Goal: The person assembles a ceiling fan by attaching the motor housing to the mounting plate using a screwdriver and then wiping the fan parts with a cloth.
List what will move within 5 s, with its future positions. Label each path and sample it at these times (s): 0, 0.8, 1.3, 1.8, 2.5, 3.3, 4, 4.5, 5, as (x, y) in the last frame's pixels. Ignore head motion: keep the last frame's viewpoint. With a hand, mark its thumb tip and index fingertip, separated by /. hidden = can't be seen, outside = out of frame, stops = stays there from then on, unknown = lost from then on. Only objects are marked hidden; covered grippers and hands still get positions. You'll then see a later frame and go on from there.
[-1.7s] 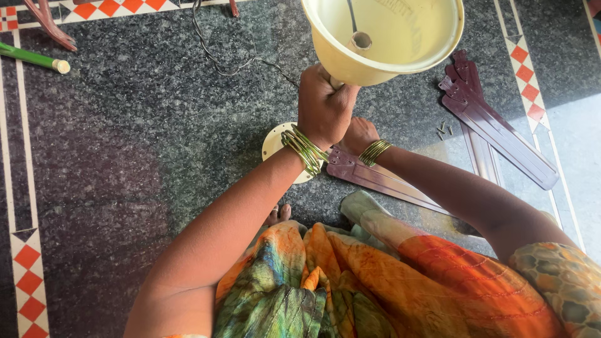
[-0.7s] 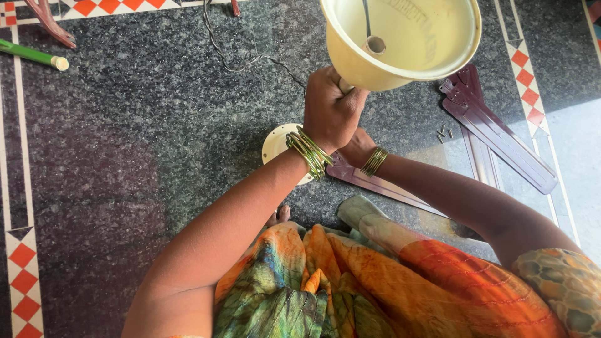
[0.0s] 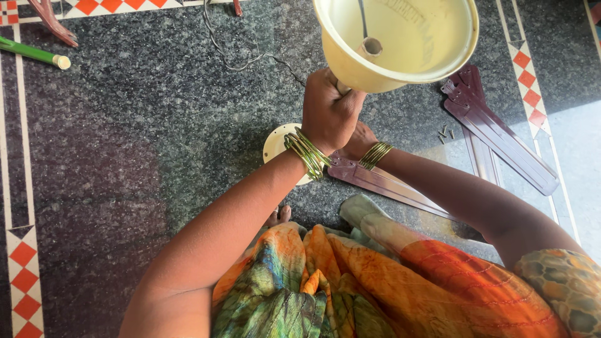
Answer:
cream fan motor housing with downrod and canopy: (355, 81) (347, 80) (348, 85) (346, 86) (347, 87) (326, 95) (275, 106) (278, 127) (291, 139)
left hand: (369, 77)/(364, 97) (364, 75)/(353, 106) (364, 80)/(356, 106) (364, 80)/(355, 105) (367, 81)/(355, 111) (344, 116)/(324, 106) (318, 158)/(268, 150) (320, 165)/(268, 152) (323, 172)/(272, 151)
right hand: (334, 146)/(332, 127) (338, 152)/(336, 144) (342, 145)/(343, 147) (337, 150)/(335, 142) (342, 155)/(339, 148) (331, 167)/(344, 151) (351, 159)/(356, 147) (349, 160)/(354, 154) (359, 154)/(360, 145)

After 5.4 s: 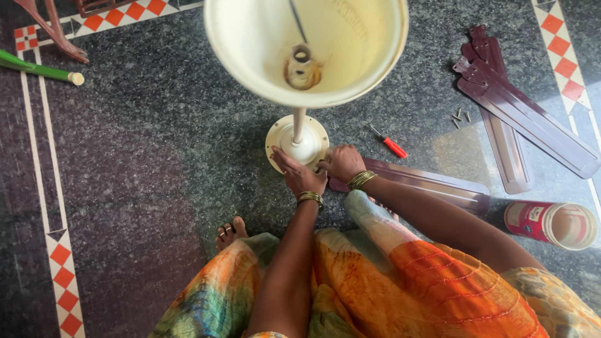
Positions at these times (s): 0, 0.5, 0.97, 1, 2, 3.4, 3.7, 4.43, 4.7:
cream fan motor housing with downrod and canopy: (300, 117) (303, 102) (293, 106) (291, 106) (304, 107) (303, 106) stops
right hand: (317, 167)/(330, 166) (325, 158)/(331, 154) (325, 158)/(327, 152) (325, 158)/(327, 151) (325, 155)/(329, 150) (322, 154)/(333, 154) (324, 156)/(332, 151) (322, 154)/(330, 156) (332, 157)/(336, 154)

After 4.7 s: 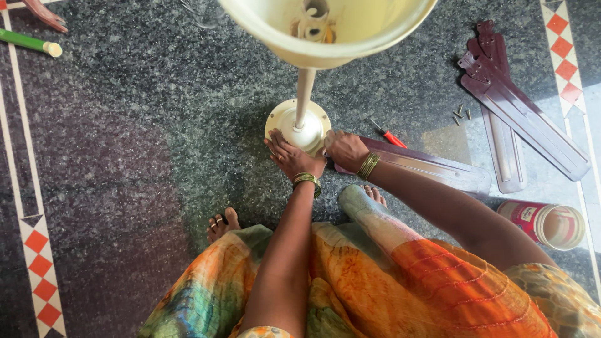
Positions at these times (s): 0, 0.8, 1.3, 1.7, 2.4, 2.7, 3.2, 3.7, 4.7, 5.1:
right hand: (334, 148)/(338, 144) (330, 151)/(337, 149) (328, 146)/(332, 141) (331, 148)/(333, 143) (323, 142)/(334, 142) (333, 148)/(335, 143) (323, 146)/(333, 142) (338, 154)/(335, 142) (323, 143)/(332, 144) (336, 150)/(330, 143)

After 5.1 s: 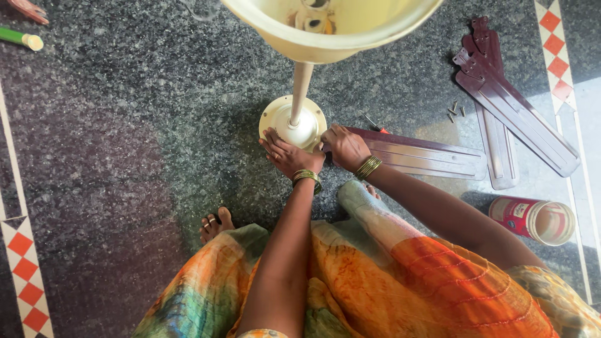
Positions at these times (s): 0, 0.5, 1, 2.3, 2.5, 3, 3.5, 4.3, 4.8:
cream fan motor housing with downrod and canopy: (301, 84) (293, 94) (237, 100) (263, 103) (258, 84) (254, 83) (232, 86) (193, 91) (291, 115)
maroon fan blade: (404, 155) (404, 155) (404, 155) (412, 151) (413, 157) (412, 175) (500, 112) (495, 121) (495, 121)
red-handled screwdriver: (381, 130) (381, 130) (381, 130) (381, 130) (381, 130) (381, 130) (381, 130) (384, 131) (395, 116)
small metal screw: (322, 145) (334, 135) (451, 104) hidden hidden hidden hidden hidden hidden
left hand: (319, 144)/(267, 128) (320, 144)/(267, 131) (320, 147)/(270, 133) (302, 132)/(251, 127) (305, 119)/(281, 86) (286, 89)/(290, 91) (290, 93)/(294, 108) (296, 118)/(287, 106) (317, 111)/(304, 107)
right hand: (334, 145)/(328, 138) (342, 129)/(336, 125) (452, 108)/(453, 107) (396, 174)/(400, 130) (395, 180)/(399, 135) (388, 187)/(407, 154) (472, 103)/(516, 98) (389, 142)/(397, 129) (385, 123)/(392, 118)

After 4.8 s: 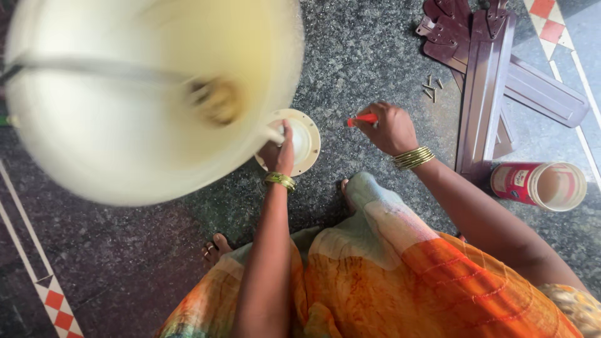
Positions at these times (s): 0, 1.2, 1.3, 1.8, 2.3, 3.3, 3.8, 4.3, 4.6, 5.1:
cream fan motor housing with downrod and canopy: (263, 131) (306, 107) (305, 111) (313, 108) (314, 106) (323, 99) (326, 94) (331, 93) (330, 95) (334, 93)
red-handled screwdriver: (362, 119) (342, 114) (341, 113) (342, 112) (340, 115) (341, 117) (338, 120) (334, 122) (334, 123) (336, 127)
left hand: (288, 123)/(276, 119) (314, 126)/(302, 119) (314, 127)/(302, 120) (314, 129)/(304, 120) stops
right hand: (358, 124)/(364, 118) (337, 117)/(348, 113) (337, 117)/(347, 110) (336, 117)/(345, 109) (334, 116)/(343, 114) (344, 123)/(341, 117) (342, 122)/(348, 120) (337, 116)/(339, 110) (333, 125)/(352, 125) (340, 123)/(335, 109)

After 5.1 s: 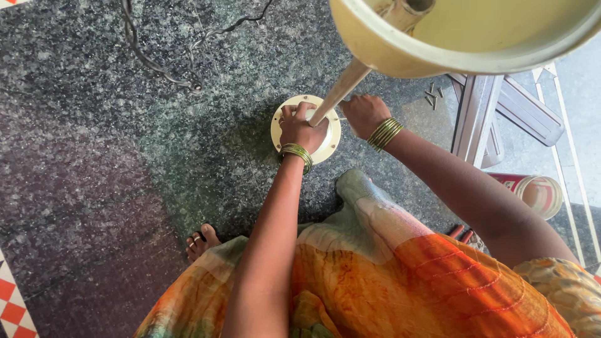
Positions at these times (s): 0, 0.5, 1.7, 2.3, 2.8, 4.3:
cream fan motor housing with downrod and canopy: (347, 82) (348, 81) (338, 88) (318, 96) (304, 122) (303, 108)
red-handled screwdriver: (344, 117) (343, 117) (353, 119) (360, 139) (353, 140) hidden
left hand: (326, 121)/(314, 108) (327, 122)/(316, 109) (324, 122)/(315, 111) (323, 121)/(312, 113) (322, 135)/(293, 123) (340, 149)/(334, 149)
right hand: (348, 114)/(344, 99) (355, 115)/(353, 107) (356, 124)/(353, 118) (354, 141)/(354, 135) (351, 147)/(350, 139) (360, 144)/(363, 142)

